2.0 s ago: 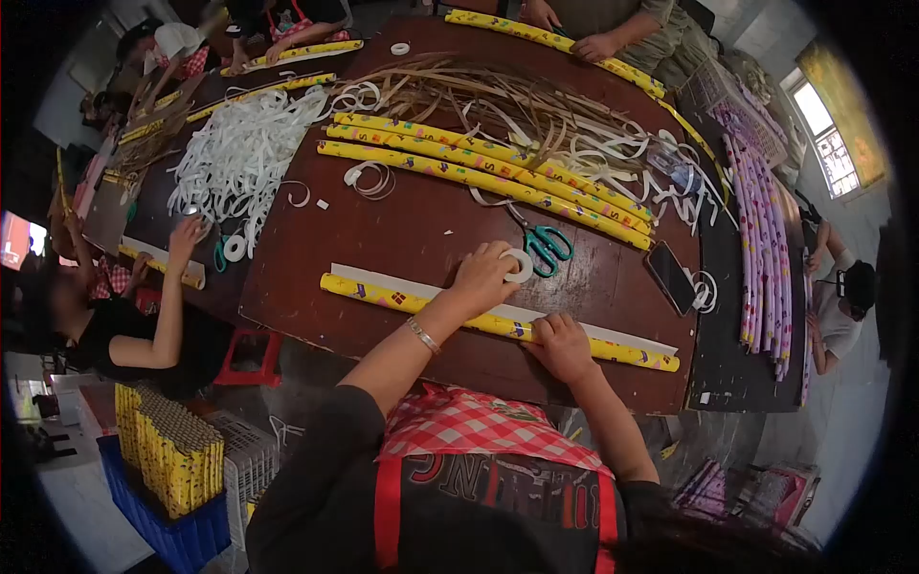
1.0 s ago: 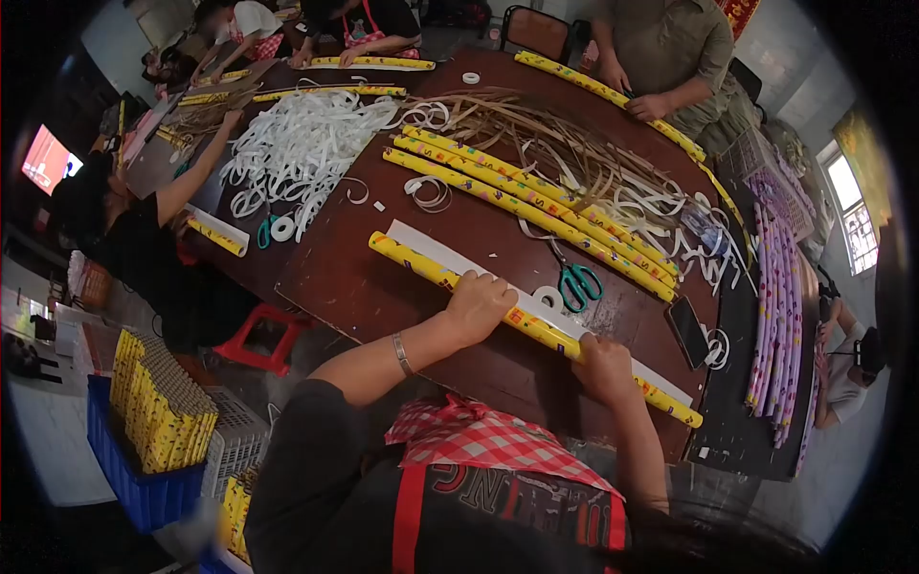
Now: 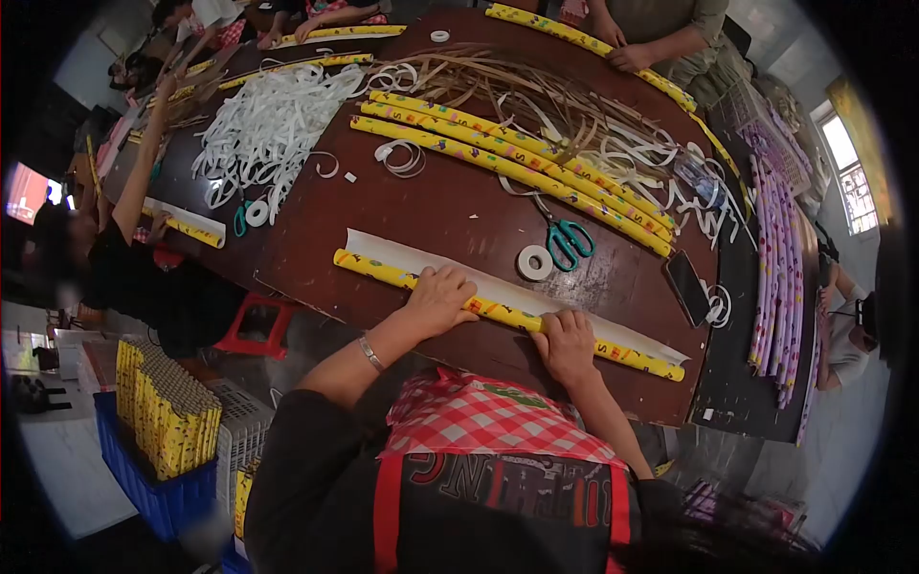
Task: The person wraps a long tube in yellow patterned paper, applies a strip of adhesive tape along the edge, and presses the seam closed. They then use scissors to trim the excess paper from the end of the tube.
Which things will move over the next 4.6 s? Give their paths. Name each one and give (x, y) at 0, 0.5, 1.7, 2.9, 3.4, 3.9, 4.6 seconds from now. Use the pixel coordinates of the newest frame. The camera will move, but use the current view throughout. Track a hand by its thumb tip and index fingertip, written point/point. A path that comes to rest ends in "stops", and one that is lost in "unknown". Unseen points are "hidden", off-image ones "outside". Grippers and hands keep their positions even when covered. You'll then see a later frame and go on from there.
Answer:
yellow patterned paper-wrapped tube: (505, 314) (500, 312) (495, 310) (545, 329) (555, 327) (550, 327) (515, 324)
left hand: (472, 319)/(469, 294) (475, 221)/(462, 211) (354, 181)/(351, 181) (509, 332)/(519, 309) (510, 325)/(514, 301) (509, 322)/(507, 299) (501, 334)/(499, 313)
right hand: (534, 334)/(545, 319) (537, 332)/(547, 319) (535, 331)/(546, 319) (533, 333)/(550, 329) (622, 356)/(635, 347) (627, 361)/(641, 347) (617, 363)/(628, 347)

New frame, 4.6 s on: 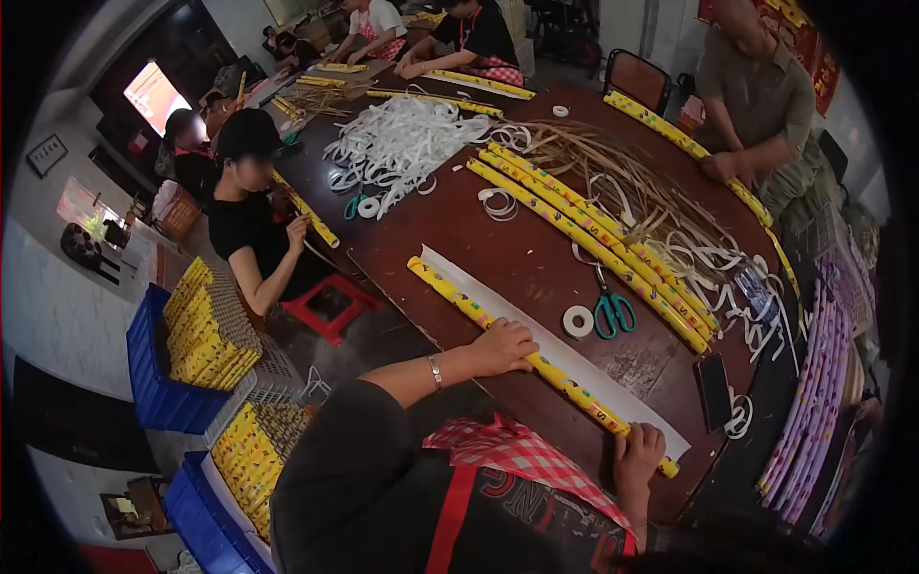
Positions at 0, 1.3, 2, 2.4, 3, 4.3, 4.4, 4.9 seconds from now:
yellow patterned paper-wrapped tube: (543, 367) (537, 359) (524, 346) (550, 360) (568, 383) (600, 389) (601, 390) (614, 402)
white adhesive tape roll: (577, 321) (584, 311) (604, 390) (628, 393) (625, 399) stops
left hand: (528, 372)/(533, 352) (566, 326)/(575, 316) (596, 389)/(604, 398) (623, 381)/(630, 395) (616, 396)/(611, 400) (616, 403)/(623, 396) (616, 404)/(624, 396) (614, 403)/(615, 399)
right hand: (622, 436)/(636, 423) (594, 409)/(602, 401) (594, 412)/(606, 409) (594, 414)/(609, 411) (616, 434)/(637, 423) (636, 420)/(640, 416) stops

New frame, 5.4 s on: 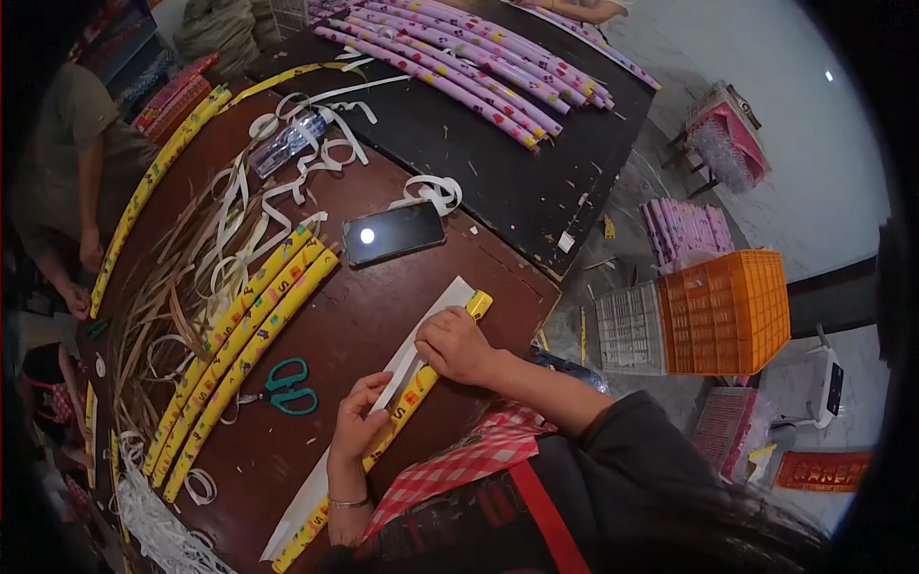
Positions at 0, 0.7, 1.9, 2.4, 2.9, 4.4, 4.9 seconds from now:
left hand: (388, 415)/(387, 410) (377, 407)/(375, 411) (377, 407)/(374, 409) (372, 406)/(371, 409) (372, 410)/(370, 407) (382, 412)/(372, 407) (378, 415)/(370, 407)
right hand: (420, 347)/(424, 342) (436, 323)/(436, 314) (456, 285)/(458, 284) (459, 282)/(461, 280) stops

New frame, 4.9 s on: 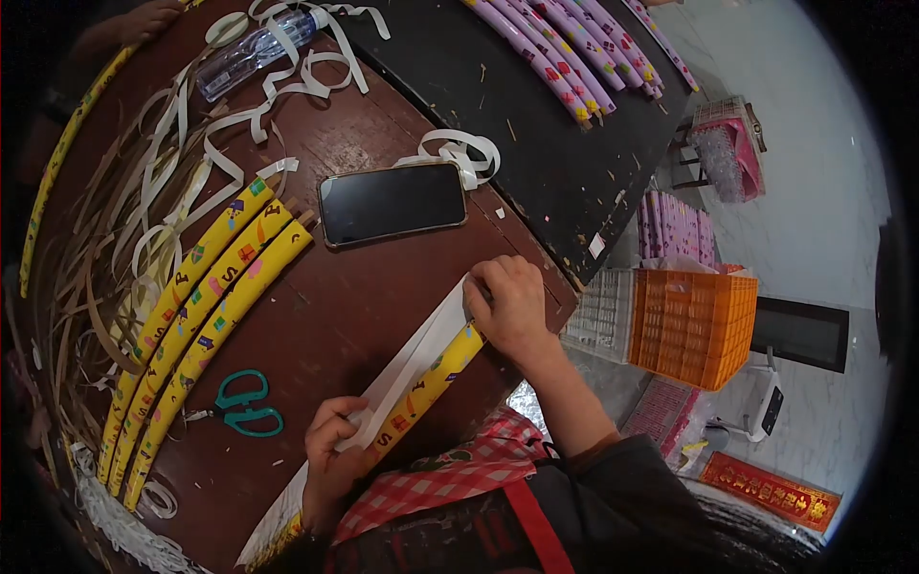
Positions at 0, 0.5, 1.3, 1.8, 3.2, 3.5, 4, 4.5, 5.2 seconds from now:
yellow patterned paper-wrapped tube: (393, 425) (393, 427) (371, 450) (356, 463) (348, 463) stops
white adhesive tape roll: (358, 429) (357, 427) (340, 442) (323, 462) (278, 489) (278, 489) (278, 491) (278, 486) (280, 482)
left hand: (365, 449)/(354, 439) (365, 449)/(356, 439) (354, 455)/(340, 450) (340, 473)/(317, 473) (293, 486)/(276, 499) (293, 486)/(276, 501) (294, 488)/(277, 500) (294, 483)/(278, 494) (296, 478)/(279, 480)
right hand: (471, 286)/(477, 276) (455, 323)/(459, 312) (452, 342)/(448, 322) (450, 344)/(445, 321) (439, 354)/(437, 323) (437, 355)/(434, 322) (437, 353)/(433, 323) (439, 348)/(435, 319) (438, 346)/(435, 316)

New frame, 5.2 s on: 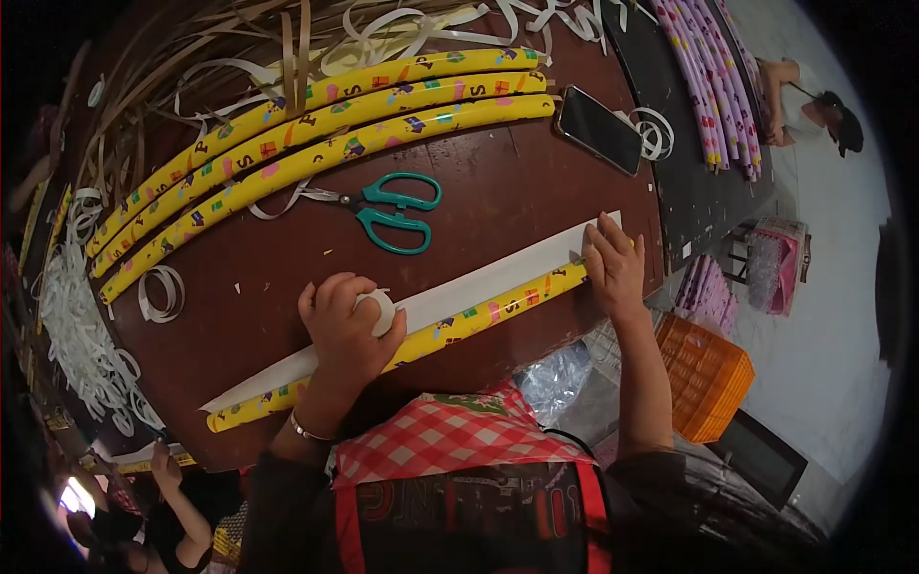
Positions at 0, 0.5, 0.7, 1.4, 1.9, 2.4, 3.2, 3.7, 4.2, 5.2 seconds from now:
right hand: (588, 249)/(590, 228) (587, 249)/(589, 226) (587, 249)/(589, 228) (587, 247)/(589, 227) (584, 252)/(590, 229) (564, 261)/(577, 237) (467, 323)/(471, 280) (466, 327)/(470, 284) (500, 296)/(505, 267) (488, 316)/(491, 291)

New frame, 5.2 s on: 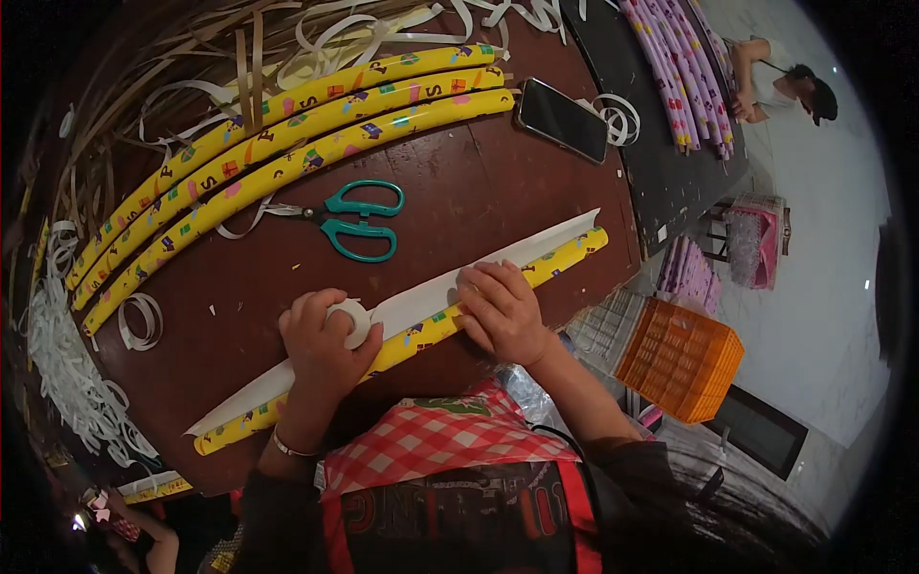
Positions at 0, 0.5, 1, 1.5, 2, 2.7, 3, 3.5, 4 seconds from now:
yellow patterned paper-wrapped tube: (409, 339) (407, 340) (398, 342) (373, 352) (377, 349) (379, 350) (380, 349) stops
white adhesive tape roll: (350, 323) (349, 323) (344, 328) (278, 375) (377, 386) (451, 298) (465, 291) (481, 285) (497, 280)
left hand: (373, 328)/(350, 326) (371, 328)/(348, 329) (368, 340)/(341, 333) (302, 387)/(274, 377) (397, 408)/(370, 390) (469, 318)/(442, 300) (485, 311)/(460, 293) unknown
right hand: (460, 317)/(460, 292) (481, 299)/(490, 265) (483, 298)/(487, 268) (488, 290)/(486, 265) stops

